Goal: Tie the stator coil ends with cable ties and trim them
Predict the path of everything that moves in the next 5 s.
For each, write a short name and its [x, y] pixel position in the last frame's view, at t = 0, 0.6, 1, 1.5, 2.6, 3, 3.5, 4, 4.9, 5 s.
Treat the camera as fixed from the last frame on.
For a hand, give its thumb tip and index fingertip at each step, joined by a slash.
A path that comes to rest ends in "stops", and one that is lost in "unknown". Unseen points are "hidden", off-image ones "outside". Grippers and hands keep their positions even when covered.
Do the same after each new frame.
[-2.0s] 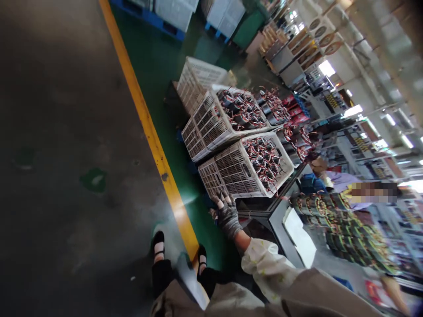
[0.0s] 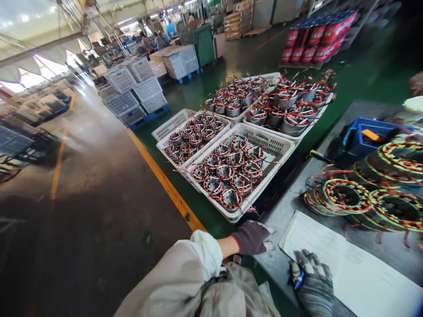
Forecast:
blue pen: [299, 279] [300, 280] [300, 280] [326, 301] outside outside [416, 302] [415, 305] outside outside
white handwritten notebook: [350, 271] [350, 271] [350, 271] [350, 271] [339, 254] [327, 260] [328, 261] [330, 262] [324, 261] [323, 259]
left hand: [275, 248]/[275, 230] [297, 247]/[299, 239] [295, 247]/[294, 234] [285, 243]/[291, 238] [335, 273]/[351, 266] [337, 295]/[343, 274] [342, 298]/[349, 277] [348, 306]/[362, 297] [358, 297]/[365, 280] [360, 296]/[366, 280]
right hand: [295, 264]/[297, 254] [295, 263]/[298, 254] [297, 264]/[297, 253] [321, 282]/[320, 268] [346, 293]/[347, 280] outside/[408, 304] [389, 273]/[388, 275] [389, 277]/[386, 277] [384, 273]/[396, 283] [381, 273]/[391, 282]

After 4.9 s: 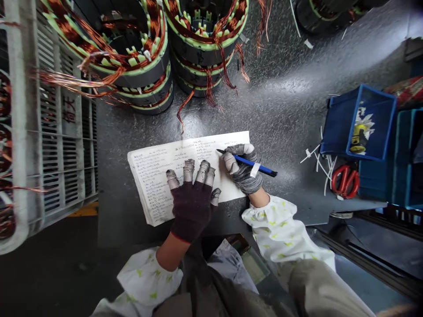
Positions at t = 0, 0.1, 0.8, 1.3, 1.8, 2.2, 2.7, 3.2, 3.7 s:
blue pen: [249, 163] [246, 163] [242, 166] [242, 166] [243, 166] [244, 167] [254, 160] [265, 154] [242, 158]
left hand: [216, 190]/[216, 170] [217, 188]/[216, 169] [218, 186]/[218, 167] [218, 185]/[217, 166] [218, 185]/[218, 167] [217, 186]/[217, 166] [214, 191]/[217, 174] [213, 196]/[215, 179] [215, 195]/[218, 175]
right hand: [221, 153]/[231, 153] [220, 155]/[229, 155] [218, 159]/[219, 159] stops

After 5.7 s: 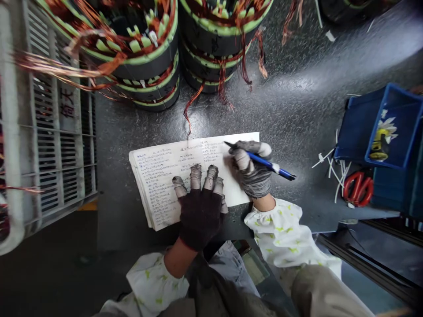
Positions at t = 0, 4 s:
left hand: [219, 198]/[222, 180] outside
right hand: [240, 151]/[243, 146] outside

